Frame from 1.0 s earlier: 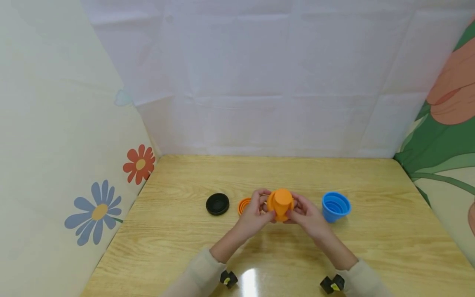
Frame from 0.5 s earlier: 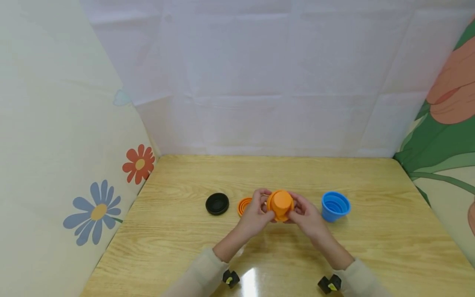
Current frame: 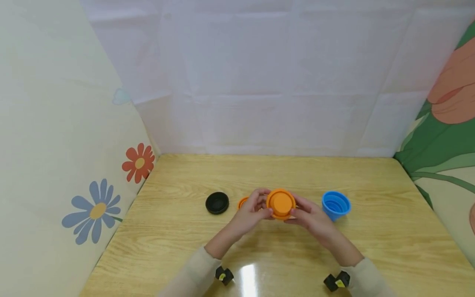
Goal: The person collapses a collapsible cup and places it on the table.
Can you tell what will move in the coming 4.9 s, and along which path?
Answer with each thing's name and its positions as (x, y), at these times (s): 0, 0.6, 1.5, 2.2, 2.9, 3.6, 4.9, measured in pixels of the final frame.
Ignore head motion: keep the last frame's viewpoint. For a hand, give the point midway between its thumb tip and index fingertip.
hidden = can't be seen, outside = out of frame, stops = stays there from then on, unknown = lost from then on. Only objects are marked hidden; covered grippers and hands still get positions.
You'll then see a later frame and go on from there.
orange collapsible cup: (281, 204) (280, 213) (282, 216) (281, 218) (283, 212) (280, 207) (278, 206)
left hand: (257, 200) (258, 204) (263, 207) (262, 210) (262, 204) (260, 198) (257, 196)
right hand: (270, 199) (271, 202) (269, 207) (269, 210) (271, 200) (269, 198) (272, 196)

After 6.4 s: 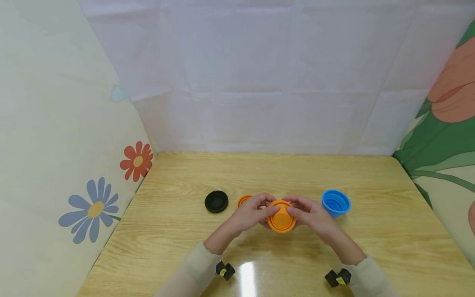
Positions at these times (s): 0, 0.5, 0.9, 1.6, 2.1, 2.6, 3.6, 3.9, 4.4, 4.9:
orange collapsible cup: (281, 216) (282, 220) (283, 217) (283, 211) (281, 203) stops
left hand: (263, 205) (263, 209) (263, 206) (260, 202) (259, 201) (260, 205) (257, 199) (256, 197) (259, 199) (259, 201)
right hand: (268, 202) (267, 207) (269, 203) (273, 199) stops

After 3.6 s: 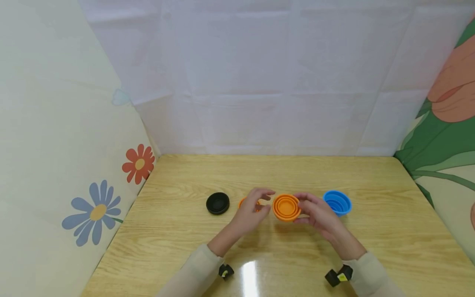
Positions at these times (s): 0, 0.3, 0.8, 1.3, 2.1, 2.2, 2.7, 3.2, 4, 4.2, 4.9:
left hand: (258, 200) (258, 198) (260, 200) (261, 202) (262, 203) (262, 203) (261, 200) (272, 186) (310, 202) (313, 203) (315, 201)
right hand: (279, 199) (279, 197) (277, 197) (277, 199) (279, 201) (279, 200) (280, 201) (301, 195) (324, 201) (324, 202) (325, 205)

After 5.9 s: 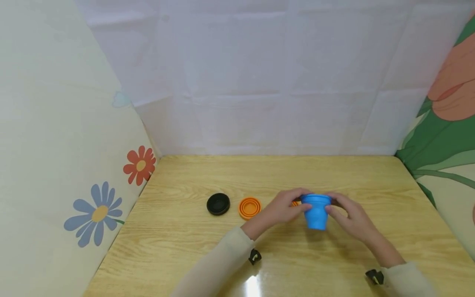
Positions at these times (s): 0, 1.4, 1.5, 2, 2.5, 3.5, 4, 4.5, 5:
blue collapsible cup: (317, 211) (299, 212) (299, 212) (298, 210) (293, 206) (290, 200) stops
left hand: (297, 199) (277, 200) (277, 201) (275, 203) (270, 198) (265, 194) stops
right hand: (308, 200) (291, 204) (290, 204) (288, 200) (284, 202) (280, 200) (284, 196) stops

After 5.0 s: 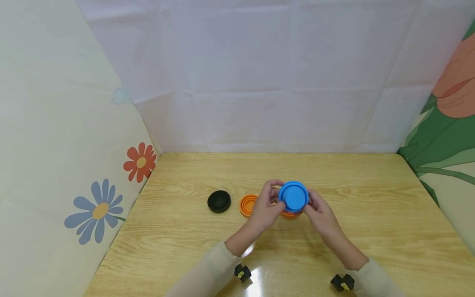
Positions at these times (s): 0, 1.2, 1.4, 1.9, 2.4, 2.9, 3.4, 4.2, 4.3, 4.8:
blue collapsible cup: (293, 197) (289, 213) (289, 216) (288, 223) (289, 223) (290, 218) (291, 212) (290, 209) (290, 209) (289, 216)
left hand: (269, 192) (268, 200) (268, 205) (268, 215) (269, 215) (269, 207) (269, 203) stops
right hand: (281, 194) (279, 202) (278, 205) (274, 212) (275, 211) (278, 205) (280, 199) (278, 201) stops

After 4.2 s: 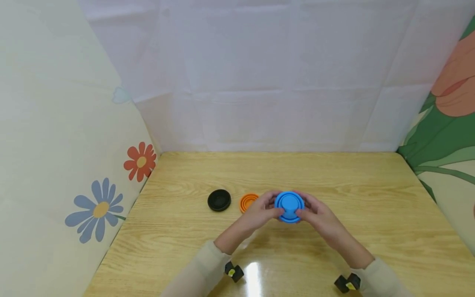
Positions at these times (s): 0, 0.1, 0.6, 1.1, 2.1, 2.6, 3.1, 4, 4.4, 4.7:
blue collapsible cup: (289, 207) (290, 207) (289, 214) (288, 200) (290, 214) (291, 215) (291, 219) (292, 216) stops

